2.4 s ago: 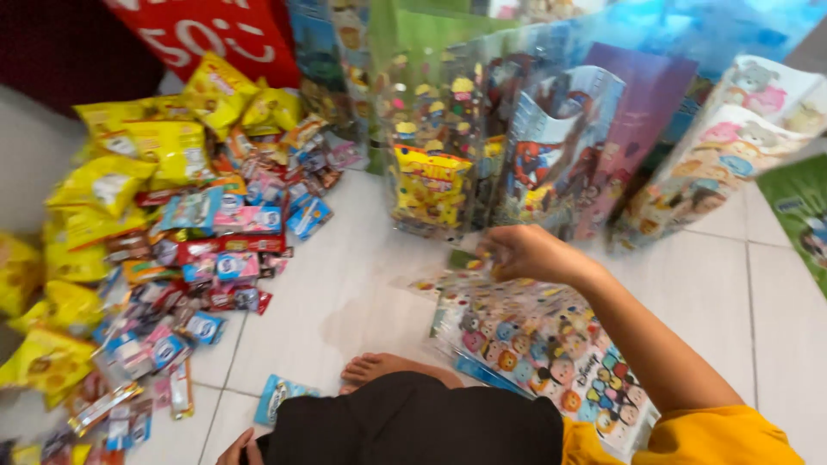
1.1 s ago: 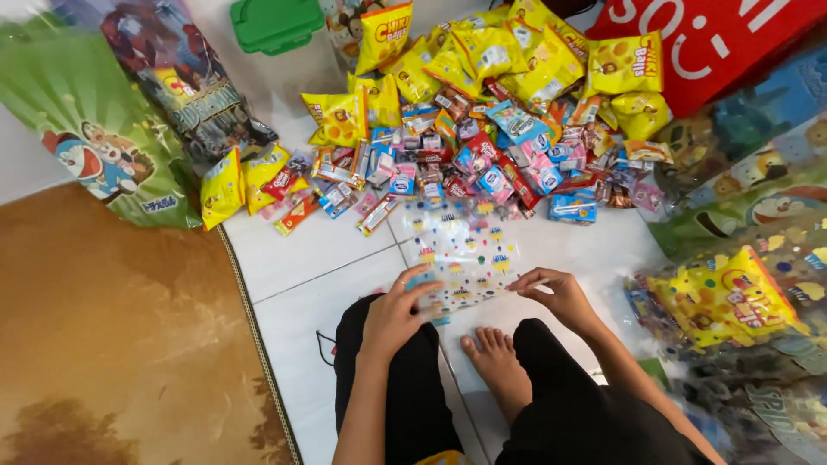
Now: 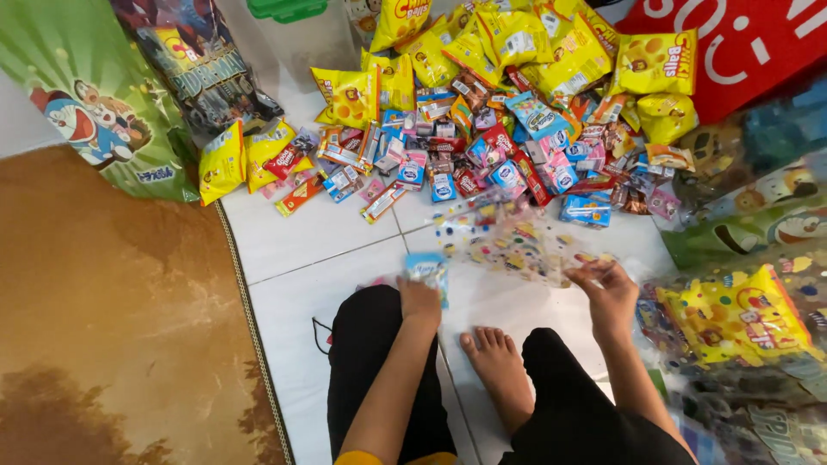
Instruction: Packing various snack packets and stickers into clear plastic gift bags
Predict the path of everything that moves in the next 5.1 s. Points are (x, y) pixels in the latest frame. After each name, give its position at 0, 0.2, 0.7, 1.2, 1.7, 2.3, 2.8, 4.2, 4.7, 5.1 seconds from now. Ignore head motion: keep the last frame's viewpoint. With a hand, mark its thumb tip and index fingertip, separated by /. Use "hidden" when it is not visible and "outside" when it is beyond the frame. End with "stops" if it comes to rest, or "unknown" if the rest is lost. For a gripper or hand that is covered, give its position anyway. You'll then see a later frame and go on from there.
clear cupcake-print gift bag: (517, 242) (549, 220) (477, 205) (468, 193) (463, 180) (459, 186) (468, 190) (468, 175) (467, 166) (461, 168)
light blue candy packet: (425, 276) (454, 225) (456, 236) (456, 236) (456, 236) (456, 236) hidden hidden hidden hidden
pink and blue milk carton: hidden hidden hidden hidden hidden hidden hidden (462, 181) (469, 205) (473, 201)
left hand: (432, 299)/(428, 297) (439, 279)/(436, 257) (425, 273)/(384, 211) (425, 257)/(403, 222) (432, 238)/(435, 237) (434, 238)/(450, 236) (452, 253)/(459, 226) (459, 251)/(459, 208) (453, 241)/(460, 197) (454, 238)/(461, 194)
right hand: (561, 270)/(581, 267) (585, 263)/(608, 266) (532, 246)/(543, 248) (500, 241)/(515, 236) (480, 247)/(487, 238) (486, 235)/(497, 228) (556, 198)/(550, 163) (476, 186)/(464, 181) (483, 232)/(481, 204) (490, 227)/(483, 216)

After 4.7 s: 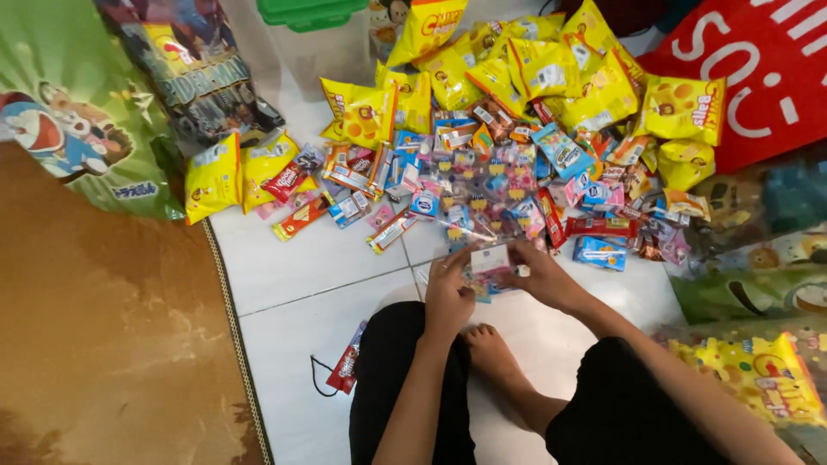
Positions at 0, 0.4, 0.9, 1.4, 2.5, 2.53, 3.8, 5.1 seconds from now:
pink and blue milk carton: (491, 262) (490, 268) (489, 275) stops
red snack packet: (599, 236) (599, 236) (599, 236) (591, 232) (492, 269) (490, 269) hidden hidden
left hand: (465, 291)/(477, 248) (467, 289)/(479, 244) (469, 285)/(470, 235) (473, 275)/(490, 266) (473, 274)/(476, 249) stops
right hand: (497, 284)/(495, 252) (500, 272)/(494, 261) (485, 248)/(475, 242) (585, 238)/(580, 221) (507, 262)/(497, 251) (506, 261)/(498, 252) (504, 253)/(492, 249) (555, 167)/(548, 148)

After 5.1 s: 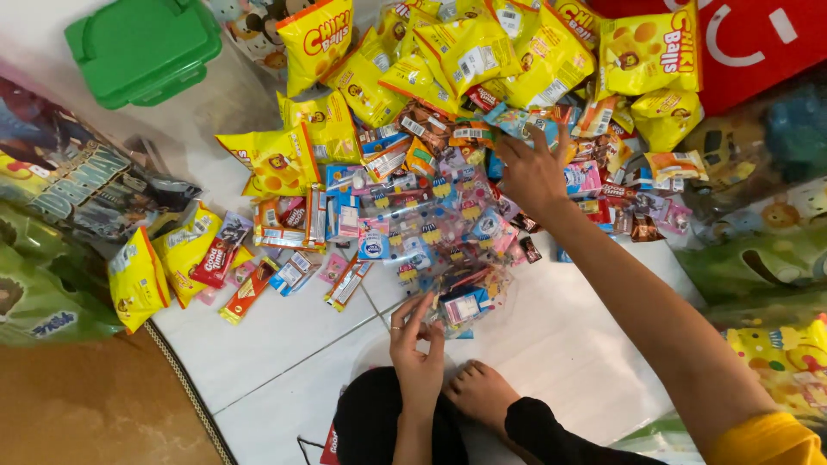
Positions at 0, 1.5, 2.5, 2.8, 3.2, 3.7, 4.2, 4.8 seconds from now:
small orange snack packet: hidden (458, 294) (480, 284) stops
long orange and yellow wafer packet: hidden hidden (557, 120) (552, 120) (586, 101) (451, 302) (456, 290) (466, 285)
right hand: (510, 163)/(497, 142) (468, 281)/(458, 284) (552, 124)/(566, 111) (548, 123)/(549, 115) (586, 108)/(588, 98) (462, 305)/(463, 290) (458, 297)/(456, 302) (517, 272)/(517, 251)

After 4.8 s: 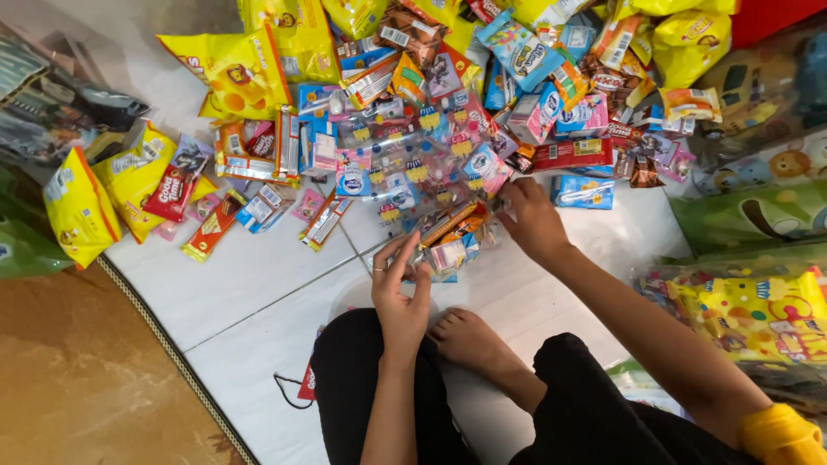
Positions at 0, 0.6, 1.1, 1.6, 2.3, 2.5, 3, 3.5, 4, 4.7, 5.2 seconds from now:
small pink candy packet: (508, 200) (514, 186) (442, 245) (431, 232) hidden hidden hidden hidden hidden hidden hidden
small dark brown candy packet: (522, 190) (522, 190) (522, 190) (522, 190) (522, 189) (521, 187) (496, 181) (454, 219) (445, 252) hidden hidden
right hand: (502, 215)/(505, 193) (519, 195)/(523, 165) (444, 247)/(442, 217) (460, 215)/(451, 206) (529, 198)/(526, 193) (531, 190)/(531, 191) (517, 187)/(515, 191) (475, 215)/(471, 215) (460, 235)/(458, 232) (498, 4)/outside outside

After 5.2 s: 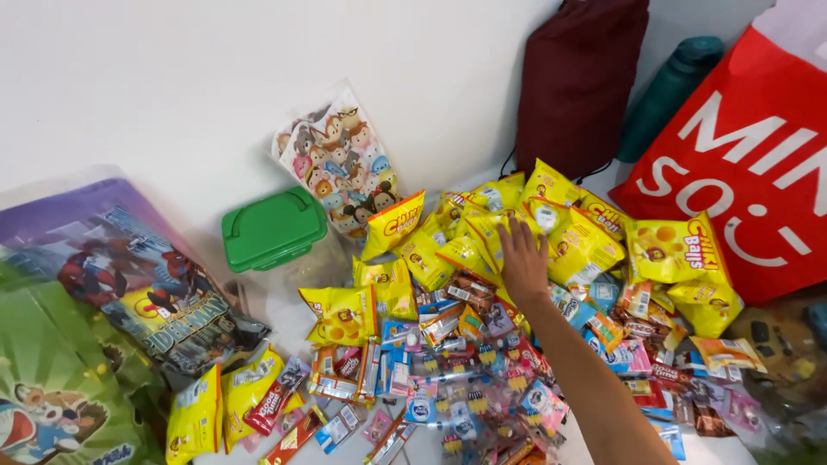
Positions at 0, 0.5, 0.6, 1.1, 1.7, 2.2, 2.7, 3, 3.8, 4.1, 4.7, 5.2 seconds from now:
clear cupcake-print gift bag: (483, 419) (481, 419) (484, 423) (469, 418) (473, 403) (474, 421) (478, 428) (484, 438) outside outside outside outside
yellow Chiki Balls snack bag: (501, 235) (547, 219) (530, 241) (516, 429) (518, 451) outside outside outside outside outside outside outside
right hand: (512, 254)/(499, 225) (531, 241)/(544, 224) (537, 262)/(554, 239) (539, 447)/(528, 410) (540, 462)/(543, 429) outside/(554, 449) outside/(528, 462) outside outside outside outside/(536, 444) outside/(552, 438)

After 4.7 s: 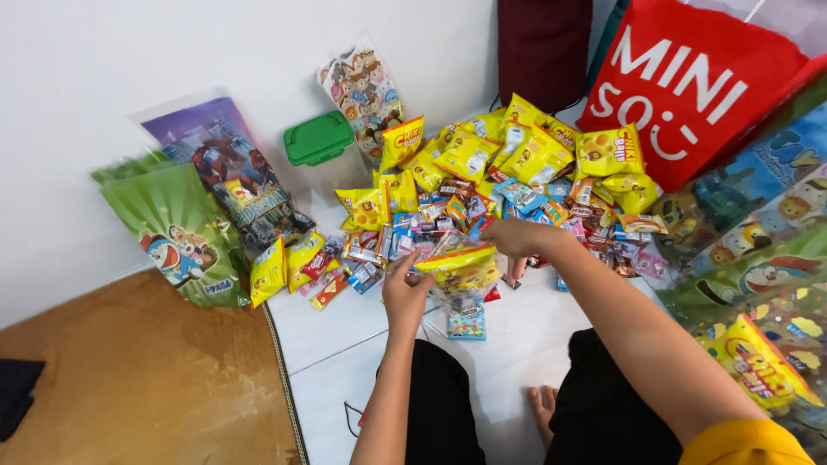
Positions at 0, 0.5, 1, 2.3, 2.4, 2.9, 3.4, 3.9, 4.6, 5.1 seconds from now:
clear cupcake-print gift bag: (457, 269) (459, 249) (449, 246) (447, 233) (448, 233) (465, 197) (396, 96) (322, 80) (347, 79) (406, 89)
pink and blue milk carton: hidden hidden hidden hidden hidden hidden hidden (466, 191) (433, 199) (435, 226)
yellow Chiki Balls snack bag: (459, 269) (459, 246) (455, 252) (458, 250) (459, 249) (474, 234) (422, 161) (386, 124) (363, 114) (407, 118)
left hand: (433, 279)/(418, 254) (429, 256)/(414, 231) (413, 251)/(401, 223) (398, 208)/(386, 187) (414, 213)/(375, 182) (442, 212)/(435, 222) (347, 96)/(361, 101) (397, 140)/(373, 126) (453, 198)/(412, 162) (424, 228)/(404, 194)
right hand: (506, 240)/(482, 239) (511, 225)/(485, 222) (499, 224)/(477, 219) (482, 180)/(465, 179) (490, 172)/(464, 171) (504, 135)/(511, 105) (517, 151)/(491, 199) (450, 186)/(442, 171) (477, 167)/(462, 149) (484, 183)/(470, 177)

